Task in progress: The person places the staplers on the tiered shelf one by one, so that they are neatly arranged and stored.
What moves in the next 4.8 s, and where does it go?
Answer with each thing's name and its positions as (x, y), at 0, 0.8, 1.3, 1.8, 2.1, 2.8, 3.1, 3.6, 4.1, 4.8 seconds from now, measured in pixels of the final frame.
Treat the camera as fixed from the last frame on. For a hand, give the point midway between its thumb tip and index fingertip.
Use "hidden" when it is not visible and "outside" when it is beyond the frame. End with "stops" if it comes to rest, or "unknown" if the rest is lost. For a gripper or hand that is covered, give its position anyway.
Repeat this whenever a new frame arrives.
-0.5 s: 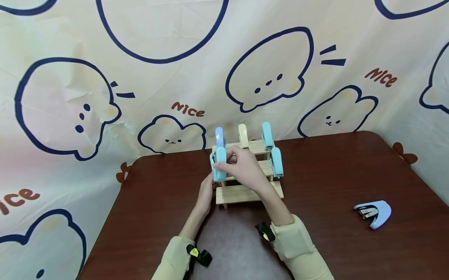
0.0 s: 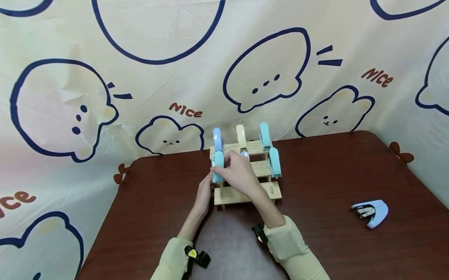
right hand: (213, 168) (216, 168) (218, 168) (218, 168) (217, 167) (216, 165) (231, 157) (286, 154) (335, 176) (358, 206)

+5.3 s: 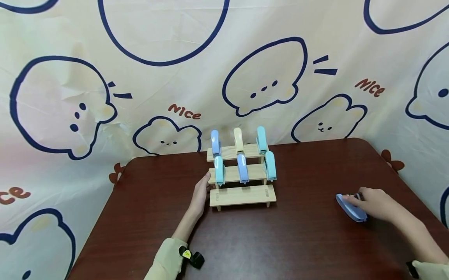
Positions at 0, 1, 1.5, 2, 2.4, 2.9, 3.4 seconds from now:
periwinkle blue stapler: (352, 208) (330, 194) (311, 189) (287, 193) (269, 194) (261, 195) (260, 194)
right hand: (347, 199) (327, 185) (309, 178) (285, 187) (267, 188) (260, 190) (259, 190)

